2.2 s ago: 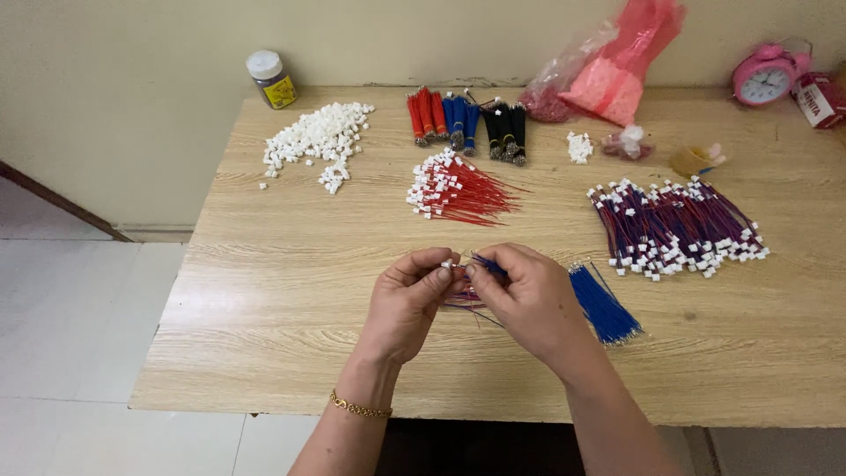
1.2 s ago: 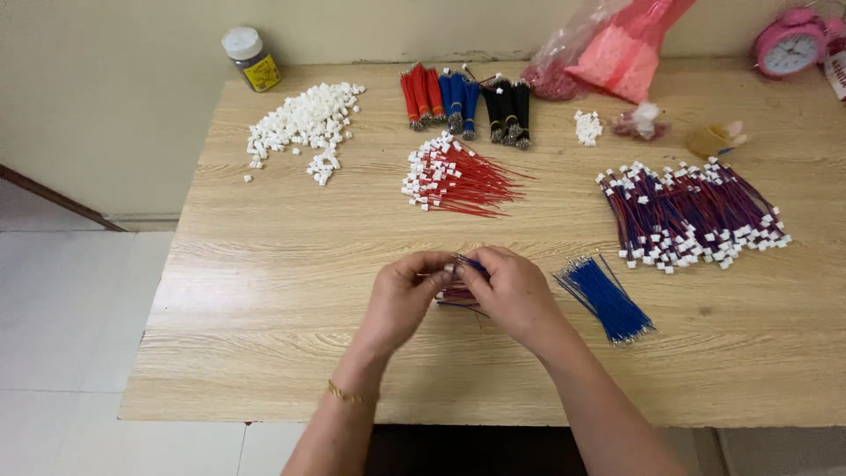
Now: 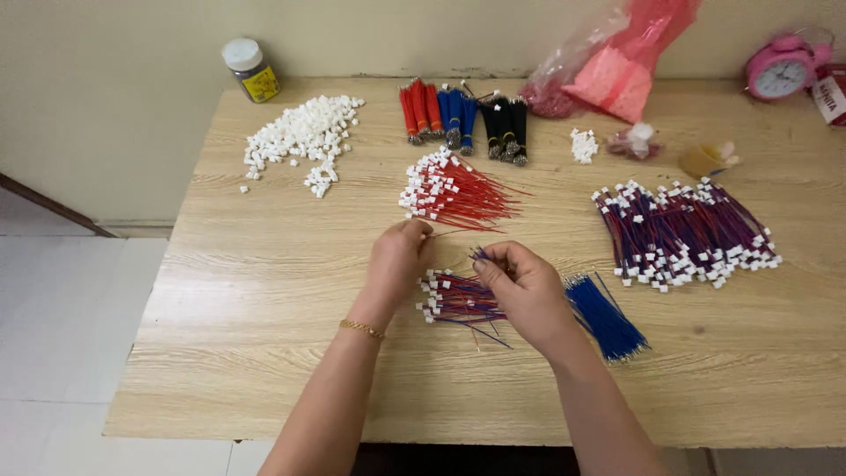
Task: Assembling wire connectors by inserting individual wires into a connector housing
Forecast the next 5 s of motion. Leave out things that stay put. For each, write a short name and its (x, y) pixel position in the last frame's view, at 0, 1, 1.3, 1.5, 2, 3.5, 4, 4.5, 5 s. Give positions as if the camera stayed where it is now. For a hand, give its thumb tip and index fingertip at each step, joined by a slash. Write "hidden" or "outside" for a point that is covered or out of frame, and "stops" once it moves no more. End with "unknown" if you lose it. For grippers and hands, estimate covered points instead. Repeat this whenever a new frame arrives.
small bunch of blue wires: (486, 260) (508, 305) (496, 309) (496, 310) (493, 307) (473, 259) (490, 297) stops
red wire with white connector: (451, 233) (455, 288) (458, 303) (456, 305) (461, 306) hidden hidden hidden hidden
red wire with white connector: hidden hidden hidden hidden hidden (478, 248) (491, 273) (465, 289) (460, 281)
left hand: (432, 247)/(430, 238) (446, 299)/(445, 282) (447, 302)/(453, 290) (445, 303)/(452, 291) (447, 302)/(454, 292) (448, 257)/(449, 242) (455, 292)/(461, 283) (452, 295)/(454, 285) (435, 290)/(443, 281)
right hand: (477, 261)/(478, 258) (480, 303)/(484, 302) (477, 310)/(480, 307) (474, 313)/(476, 313) (472, 315)/(476, 315) (470, 263)/(468, 263) (467, 299)/(467, 294) (471, 300)/(467, 297) (472, 296)/(473, 293)

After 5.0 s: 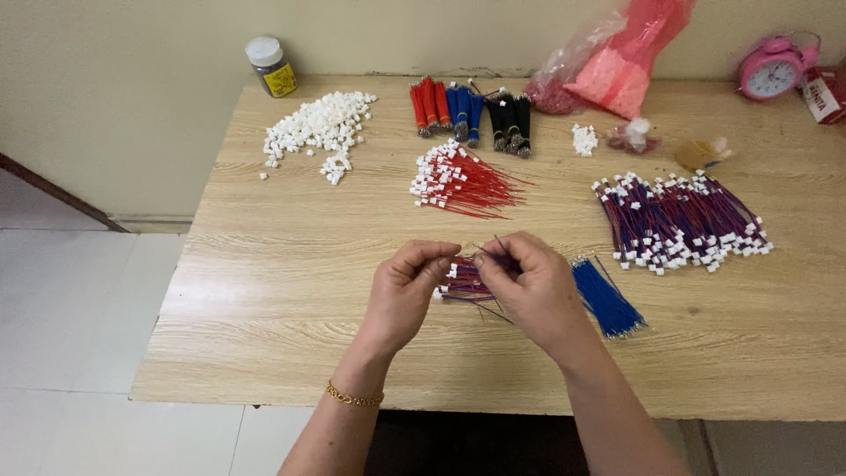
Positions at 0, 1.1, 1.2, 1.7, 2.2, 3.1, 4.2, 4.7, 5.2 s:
small bunch of blue wires: (501, 262) (498, 270) (496, 269) (484, 256) (473, 240) (480, 225) (505, 253) (502, 256) (498, 256)
red wire with white connector: (469, 250) (468, 267) (467, 266) (463, 256) hidden hidden hidden hidden hidden
red wire with white connector: hidden hidden hidden hidden hidden (486, 216) (463, 254) stops
left hand: (446, 258)/(453, 250) (457, 266)/(463, 256) (459, 266)/(464, 257) (457, 257)/(461, 249) (422, 204)/(420, 186) (453, 225)/(454, 216) (462, 262)/(458, 245) (453, 260)/(453, 248) (454, 262)/(454, 249)
right hand: (482, 259)/(482, 257) (477, 271)/(483, 270) (476, 267)/(480, 268) (471, 257)/(475, 257) (469, 242)/(472, 243) (478, 225)/(471, 225) (484, 252)/(487, 251) (476, 258)/(478, 258) (477, 257)/(478, 255)

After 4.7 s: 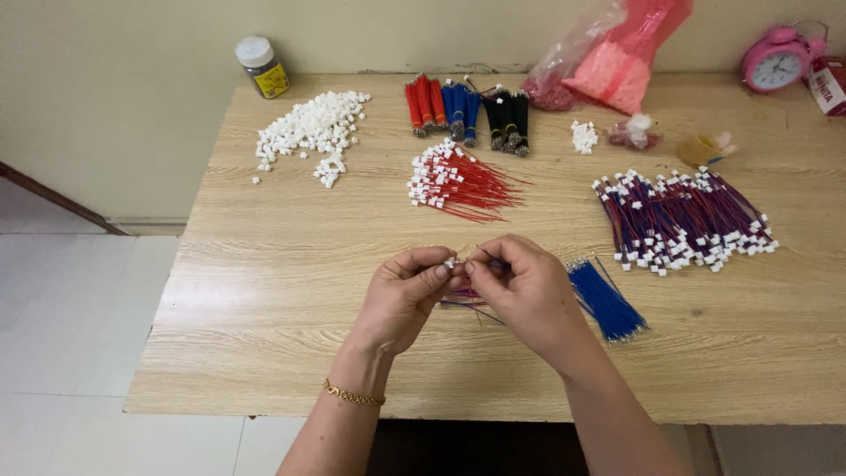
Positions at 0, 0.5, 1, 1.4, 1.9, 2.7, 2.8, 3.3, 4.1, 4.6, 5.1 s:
red wire with white connector: hidden hidden hidden hidden (452, 209) (452, 243) (453, 243) (461, 246) (461, 243) (461, 241) (484, 253)
left hand: (447, 268)/(446, 255) (448, 270)/(448, 256) (454, 262)/(453, 248) (418, 223)/(421, 214) (413, 208)/(414, 195) (440, 243)/(446, 232) (443, 244)/(448, 233) (449, 247)/(456, 239) (450, 243)/(455, 234) (449, 240)/(454, 230) (453, 253)/(459, 247)
right hand: (468, 267)/(471, 268) (470, 266)/(471, 264) (469, 252)/(464, 255) (523, 223)/(515, 222) (502, 229)/(492, 230) (471, 243)/(467, 241) (472, 244)/(468, 241) (477, 250)/(476, 247) (472, 248)/(473, 246) (467, 244)/(467, 246) (583, 280)/(601, 267)

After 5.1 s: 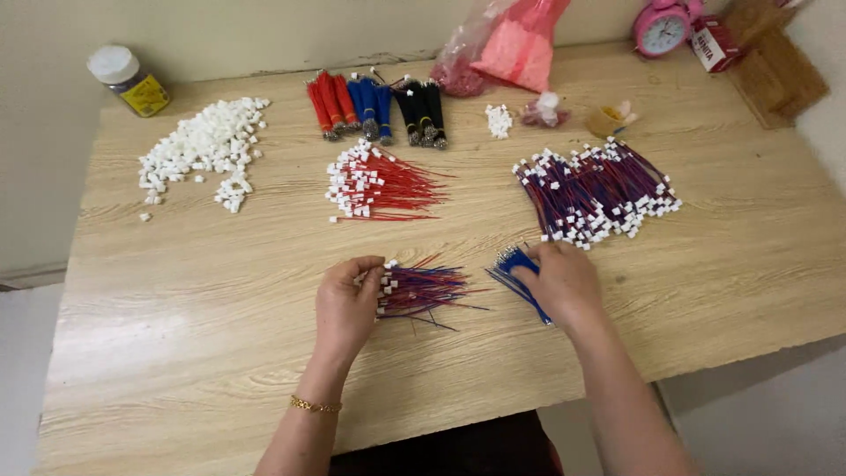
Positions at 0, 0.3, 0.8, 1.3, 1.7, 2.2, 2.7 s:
red wire with white connector: hidden hidden (382, 216) (388, 224) (383, 239) (415, 228) (388, 240)
thicker bunch of blue wires: (524, 263) (518, 264) (548, 222) (535, 237) (549, 245) (456, 206) (420, 239)
left hand: (380, 270)/(385, 263) (343, 244)/(339, 228) (334, 227)/(334, 221) (355, 252)/(352, 237) (351, 269)/(348, 255) (391, 236)/(394, 228) (379, 244)/(384, 239)
right hand: (514, 272)/(530, 256) (514, 270)/(526, 267) (551, 231)/(547, 232) (541, 244)/(537, 241) (548, 247)/(551, 260) (459, 215)/(454, 225) (389, 251)/(383, 239)

